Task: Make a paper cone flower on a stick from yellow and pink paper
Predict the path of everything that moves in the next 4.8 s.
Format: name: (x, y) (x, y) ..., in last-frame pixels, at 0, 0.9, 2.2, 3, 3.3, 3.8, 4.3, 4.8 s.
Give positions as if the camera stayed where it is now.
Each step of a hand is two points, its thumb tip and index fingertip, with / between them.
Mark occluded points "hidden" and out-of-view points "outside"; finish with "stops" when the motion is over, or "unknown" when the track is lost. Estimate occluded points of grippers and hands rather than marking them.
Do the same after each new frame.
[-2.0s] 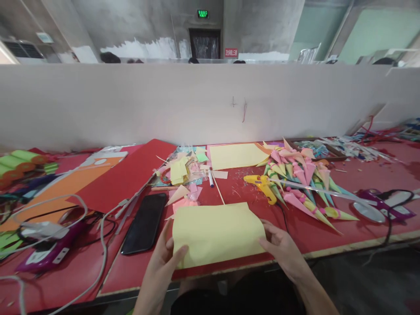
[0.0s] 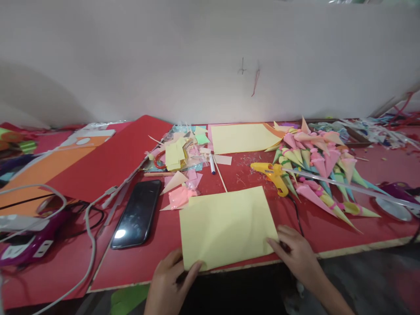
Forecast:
yellow paper sheet: (228, 227) (229, 228) (229, 226) (230, 225) (228, 225) (231, 222) (233, 224) (236, 221)
left hand: (200, 263)/(200, 266) (198, 248)/(184, 272) (191, 247)/(187, 264) (194, 244)/(206, 229) (246, 253)/(248, 229) (217, 252)/(225, 230) (191, 255)/(201, 232) (193, 253)/(201, 231)
right hand: (268, 238)/(275, 252) (268, 228)/(277, 247) (269, 228)/(276, 247) (269, 227)/(275, 245) (269, 226)/(274, 243) (269, 227)/(274, 243) (263, 241)/(257, 233) (225, 276)/(214, 264)

